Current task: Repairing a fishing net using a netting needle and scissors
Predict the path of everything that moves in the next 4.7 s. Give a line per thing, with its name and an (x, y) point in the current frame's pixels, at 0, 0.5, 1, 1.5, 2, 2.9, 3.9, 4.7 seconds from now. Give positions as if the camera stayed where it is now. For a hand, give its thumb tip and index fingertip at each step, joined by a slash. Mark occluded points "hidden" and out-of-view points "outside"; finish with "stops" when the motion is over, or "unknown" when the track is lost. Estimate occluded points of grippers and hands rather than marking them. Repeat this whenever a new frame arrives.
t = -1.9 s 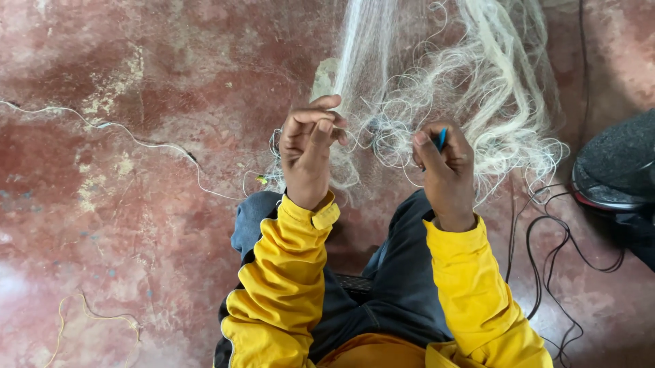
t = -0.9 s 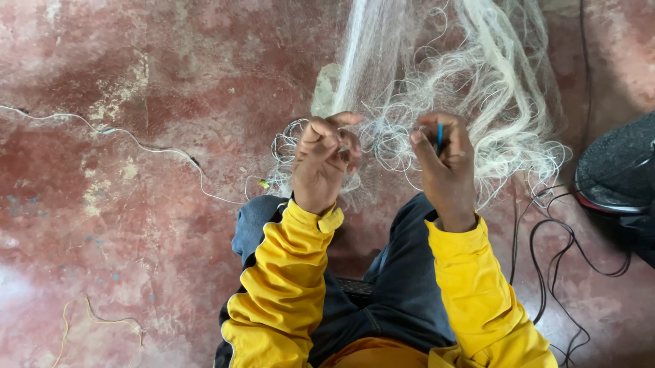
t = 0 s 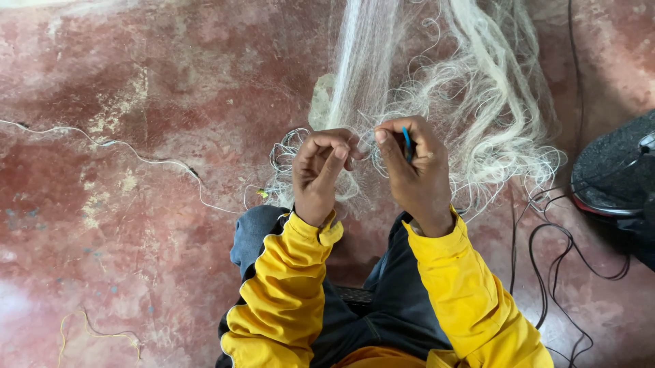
blue netting needle: (407, 141) (402, 139) (425, 168) (469, 315) (476, 321) (470, 280) (398, 160) (409, 157)
red-handled scissors: hidden hidden hidden (459, 309) (459, 313) (452, 272) (374, 147) (385, 151)
white fishing net: (366, 90) (365, 89) (363, 89) (356, 92) (355, 91) (360, 89) (349, 89) (346, 91)
left hand: (342, 148)/(344, 151) (338, 146)/(332, 149) (330, 144)/(312, 164) (315, 148)/(298, 157) (314, 147)/(297, 157) (323, 160)/(305, 164) (344, 167)/(326, 175) (340, 161)/(327, 166)
right hand: (382, 135)/(378, 136) (377, 137)/(375, 140) (394, 165)/(395, 158) (454, 320)/(463, 302) (459, 323)/(462, 304) (449, 288)/(444, 277) (381, 156)/(376, 130) (372, 163)/(381, 132)

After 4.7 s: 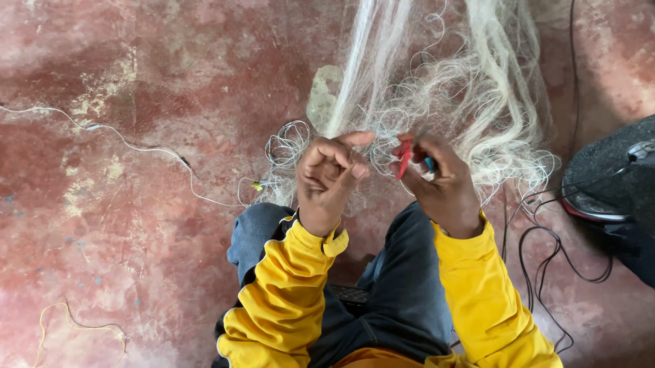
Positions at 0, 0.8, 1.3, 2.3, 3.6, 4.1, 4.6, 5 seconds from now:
blue netting needle: (430, 164) (420, 204) (448, 198) hidden (408, 223) (410, 214) (424, 187) (470, 183)
red-handled scissors: (404, 155) (410, 196) (441, 189) (440, 219) (390, 224) (391, 213) (419, 170) (463, 164)
left hand: (360, 164)/(345, 169) (333, 151)/(321, 162) (334, 152)/(324, 160) (328, 145)/(320, 154) (365, 132)/(332, 154) (356, 133)/(335, 152) (376, 154)/(345, 165) (373, 151)/(340, 164)
right hand: (389, 167)/(402, 135) (399, 238)/(398, 196) (410, 216)/(424, 172) (416, 251)/(424, 207) (378, 251)/(377, 203) (376, 235)/(380, 188) (394, 196)/(399, 157) (430, 178)/(452, 144)

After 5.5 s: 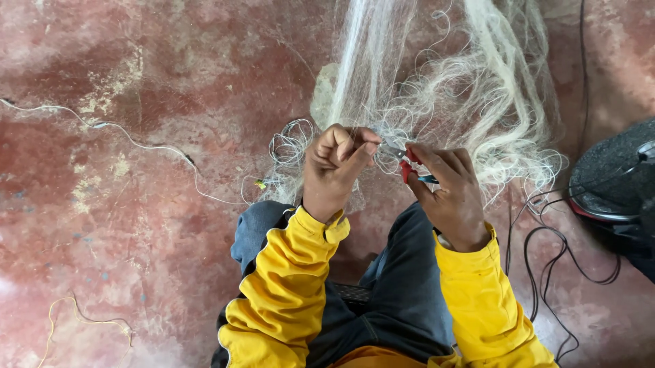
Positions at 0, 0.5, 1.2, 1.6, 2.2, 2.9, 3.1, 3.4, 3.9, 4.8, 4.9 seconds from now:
blue netting needle: (426, 179) (426, 178) (424, 176) (423, 175) (398, 174) (457, 191) (467, 191) (486, 193) (471, 201) (475, 169) (491, 166)
red-handled scissors: (403, 157) (405, 156) (405, 153) (404, 152) (412, 139) (449, 176) (459, 176) (478, 178) (465, 184) (472, 149) (489, 144)
white fishing net: (368, 87) (370, 87) (367, 89) (368, 89) (368, 87) (394, 80) (411, 78) (427, 66) (398, 51) (360, 48) (360, 48)
left hand: (375, 146)/(341, 163) (377, 144)/(344, 163) (376, 144)/(343, 163) (375, 143)/(342, 162) (356, 137)/(336, 149) (328, 110)/(316, 117) (357, 95)/(342, 112) (388, 82)/(398, 86) (362, 98)/(374, 96) (347, 116)/(360, 113) (346, 119)/(359, 115)
right hand: (403, 168)/(405, 141) (405, 167)/(407, 140) (408, 164)/(407, 139) (407, 161)/(407, 139) (404, 171)/(390, 129) (435, 204)/(430, 165) (446, 201)/(445, 166) (462, 201)/(462, 168) (446, 207)/(447, 175) (442, 169)/(455, 138) (455, 158)/(476, 127)

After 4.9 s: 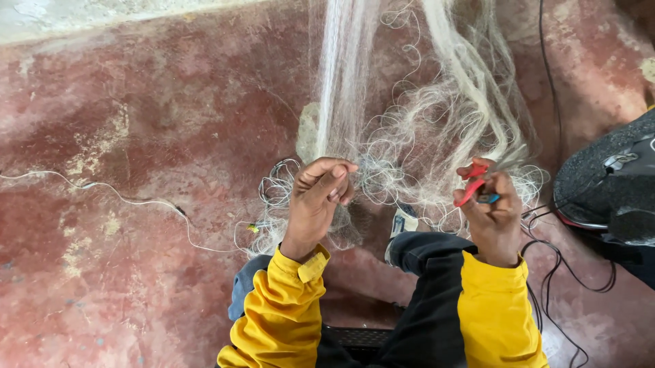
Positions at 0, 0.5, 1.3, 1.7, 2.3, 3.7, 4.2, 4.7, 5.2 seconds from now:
blue netting needle: (489, 198) (418, 200) (412, 199) (412, 199) hidden (416, 188) (415, 177) (427, 183) (439, 189)
red-handled scissors: (483, 177) (395, 177) (391, 174) (390, 173) (398, 163) (425, 169) (425, 141) (417, 159) (445, 165)
white fishing net: (346, 102) (346, 103) (342, 107) (337, 110) (335, 110) (342, 108) (341, 106) (337, 102) (328, 105)
left hand: (341, 169)/(353, 164) (350, 175)/(364, 169) (350, 174)/(361, 168) (350, 172)/(362, 166) (356, 177)/(364, 168) (348, 182)/(362, 173) (341, 182)/(362, 170) (321, 164)/(331, 162) (328, 168)/(333, 165)
right hand: (452, 192)/(468, 161) (399, 185)/(399, 161) (395, 179)/(394, 156) (395, 178)/(393, 155) (391, 193)/(378, 152) (426, 192)/(411, 152) (439, 181)/(401, 148) (410, 200)/(390, 154) (422, 198)/(422, 149)

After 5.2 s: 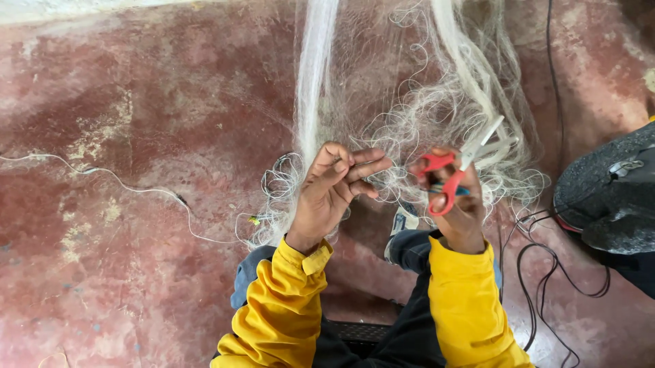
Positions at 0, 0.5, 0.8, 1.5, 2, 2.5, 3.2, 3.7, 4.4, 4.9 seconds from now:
blue netting needle: (450, 190) (429, 211) (426, 204) (424, 201) (423, 199) (423, 200) (496, 318) hidden hidden hidden
red-handled scissors: (457, 167) (409, 182) (409, 176) (405, 173) (407, 173) (408, 173) (469, 296) (469, 357) (468, 347) (465, 349)
left hand: (339, 164)/(344, 161) (346, 165)/(352, 162) (361, 167)/(364, 165) (359, 167)/(362, 167) (364, 167)/(366, 165) (363, 167)/(365, 165) (333, 146)/(337, 137) (320, 155)/(321, 147) (328, 157)/(336, 145) (331, 156)/(342, 145)
right hand: (433, 199)/(434, 150) (407, 189)/(416, 162) (408, 185)/(417, 157) (407, 182)/(412, 154) (407, 182)/(410, 156) (408, 183)/(411, 157) (477, 324)/(476, 288) outside/(471, 350) (468, 360)/(471, 323) (469, 363)/(467, 327)

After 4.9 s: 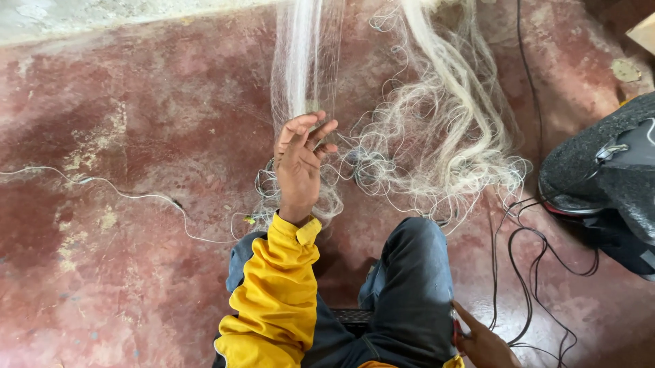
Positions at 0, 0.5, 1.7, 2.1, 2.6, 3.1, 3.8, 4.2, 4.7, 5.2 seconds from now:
blue netting needle: hidden hidden hidden hidden (493, 331) (436, 182) (381, 103) (377, 101) (379, 111) (374, 109)
red-handled scissors: (454, 325) (453, 319) (454, 323) (451, 325) (464, 359) hidden hidden hidden hidden hidden
white fishing net: (307, 82) (306, 81) (303, 80) (296, 82) (300, 88) (341, 74) (365, 60) (368, 63) (373, 65) (376, 68)
left hand: (301, 131)/(310, 121) (297, 132)/(309, 121) (310, 124)/(307, 118) (300, 122)/(303, 119) (296, 123)/(302, 119) (333, 123)/(332, 126) (351, 125)/(354, 123) (357, 128)/(360, 125) (352, 127)/(359, 130) (362, 140)/(365, 142)
right hand: (459, 339)/(455, 305) (494, 325)/(444, 313) (456, 329)/(450, 310) (450, 335)/(457, 319) (481, 333)/(470, 335) (445, 192)/(427, 175) (392, 114)/(387, 96) (381, 109)/(376, 83) (387, 114)/(385, 105) (381, 117)/(371, 101)

